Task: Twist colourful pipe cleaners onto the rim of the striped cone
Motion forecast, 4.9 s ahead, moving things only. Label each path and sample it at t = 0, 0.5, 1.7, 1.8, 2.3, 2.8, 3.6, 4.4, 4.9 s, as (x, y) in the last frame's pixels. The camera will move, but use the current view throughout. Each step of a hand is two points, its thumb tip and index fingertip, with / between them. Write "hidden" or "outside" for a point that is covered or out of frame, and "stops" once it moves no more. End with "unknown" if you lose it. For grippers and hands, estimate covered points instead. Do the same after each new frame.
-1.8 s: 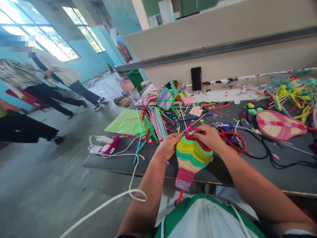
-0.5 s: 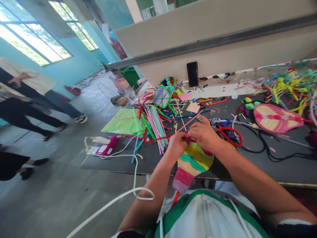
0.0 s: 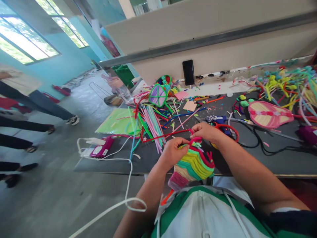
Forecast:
striped pipe cleaner cone: (192, 164) (187, 162) (187, 160) (187, 160) (187, 160) (189, 161) (187, 162) stops
left hand: (190, 147)/(192, 145) (184, 141)/(183, 143) (181, 134)/(182, 137) (180, 133)/(180, 135) (186, 135)/(181, 135) (184, 137)/(184, 135) (181, 140)/(181, 140) stops
right hand: (189, 138)/(194, 138) (188, 131)/(187, 131) (185, 138)/(185, 141) (185, 138)/(185, 142) (186, 139)/(186, 144) (185, 137)/(186, 140) (185, 143)/(187, 144) (186, 144)/(186, 144) (189, 144)/(188, 146)

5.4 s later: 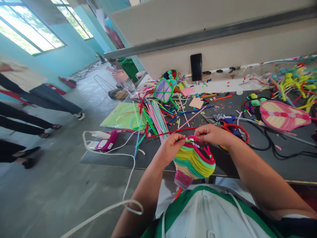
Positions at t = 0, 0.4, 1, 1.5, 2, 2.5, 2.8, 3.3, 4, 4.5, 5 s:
striped pipe cleaner cone: (192, 161) (192, 161) (191, 163) (190, 161) (193, 146) (194, 142) stops
left hand: (187, 141)/(187, 141) (186, 141)/(186, 142) (184, 142)/(185, 142) (182, 140)/(184, 143) (194, 125)/(194, 128) (197, 124)/(196, 125) (197, 124)/(196, 126) (197, 127)/(196, 127) (195, 125)/(192, 126) (194, 122)/(192, 124) (193, 120)/(191, 123)
right hand: (196, 140)/(197, 142) (196, 145)/(197, 146) (193, 147)/(195, 147) (192, 147)/(191, 146) (200, 132)/(199, 133) (198, 128)/(201, 127) (198, 128)/(201, 128) (197, 129)/(198, 129) (200, 127)/(199, 126) (201, 126)/(202, 126) (202, 124)/(203, 126)

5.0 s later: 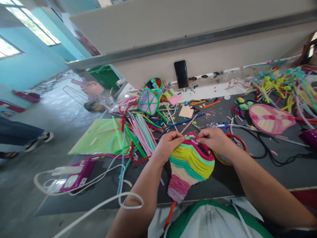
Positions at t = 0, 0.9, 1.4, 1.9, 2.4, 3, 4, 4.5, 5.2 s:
striped pipe cleaner cone: (190, 165) (192, 167) (191, 166) (192, 173) (193, 176) (192, 173) (192, 175) (190, 173) (186, 169)
left hand: (187, 138)/(184, 141) (186, 140)/(185, 141) (183, 139)/(181, 139) (189, 145)/(188, 146) (190, 147)/(189, 148) (189, 145)/(189, 146) (190, 148)/(189, 148) (189, 147)/(187, 147) (185, 141)/(183, 144)
right hand: (196, 140)/(198, 143) (198, 147)/(200, 147) (196, 142)/(197, 142) (198, 154)/(197, 153) (194, 142)/(194, 141) (195, 150)/(190, 145) (196, 148)/(193, 145) (193, 152)/(191, 146) (190, 148)/(189, 145)

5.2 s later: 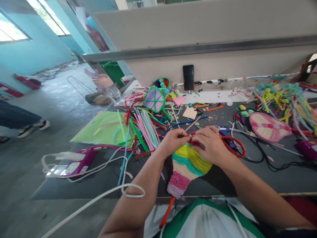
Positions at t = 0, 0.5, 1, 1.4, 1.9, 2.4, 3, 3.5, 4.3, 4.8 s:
striped pipe cleaner cone: (188, 165) (189, 162) (192, 163) (191, 164) (194, 164) (194, 166) stops
left hand: (189, 138)/(187, 141) (188, 134)/(184, 137) (190, 140)/(191, 137) (191, 140)/(191, 138) (193, 141)/(193, 140) (194, 142)/(194, 141) (195, 141)/(194, 140) (193, 140)/(193, 139) (195, 142)/(194, 142) (194, 138)/(194, 141)
right hand: (194, 145)/(193, 142) (199, 140)/(195, 143) (202, 133)/(202, 135) (202, 133)/(203, 137) (202, 130)/(202, 133) (196, 141)/(194, 138) (199, 137)/(199, 139) (199, 140)/(199, 142) (197, 143)/(202, 149) (197, 141)/(202, 148)

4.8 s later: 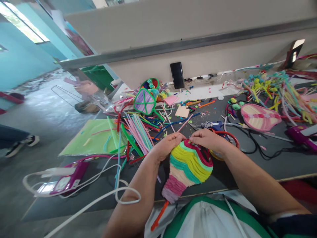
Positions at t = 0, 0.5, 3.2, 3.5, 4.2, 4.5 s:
striped pipe cleaner cone: (188, 167) (189, 169) (188, 167) (186, 164) (178, 156) (172, 161)
bright pink pipe cleaner: hidden hidden hidden hidden (191, 132) (185, 135)
left hand: (185, 137)/(187, 141) (188, 142)/(185, 144) (187, 144)/(186, 144) (184, 140)/(182, 141) (171, 132)/(174, 128) (170, 135)/(174, 122)
right hand: (189, 140)/(196, 146) (187, 141)/(190, 145) (157, 127)/(159, 127) (167, 125)/(166, 126) (214, 145)/(209, 141) (207, 160)/(203, 156)

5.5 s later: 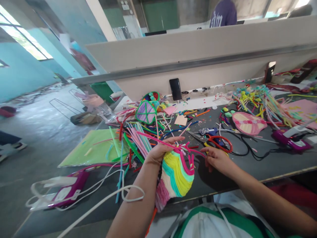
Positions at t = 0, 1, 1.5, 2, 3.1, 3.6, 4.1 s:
striped pipe cleaner cone: (175, 175) (181, 178) (184, 182) (183, 182) (183, 177) (180, 163) (177, 153)
bright pink pipe cleaner: (173, 145) (201, 159) (202, 154) (205, 153) (199, 147) (185, 130) (204, 152)
yellow-handled scissors: (205, 143) (205, 143) (210, 145) (209, 153) hidden (199, 167) (199, 167)
red-handled scissors: (218, 143) (218, 143) (218, 141) (219, 148) (217, 155) stops
left hand: (174, 150)/(181, 138) (184, 151)/(189, 147) (186, 154)/(190, 153) (185, 153)/(189, 151) (184, 149)/(188, 146) (174, 140)/(176, 136) (167, 134)/(168, 126)
right hand: (206, 159)/(199, 152) (216, 170)/(207, 168) (218, 154)/(213, 150) (221, 174)/(214, 170) (197, 153)/(194, 144) (182, 133)/(179, 132) (215, 112)/(212, 113)

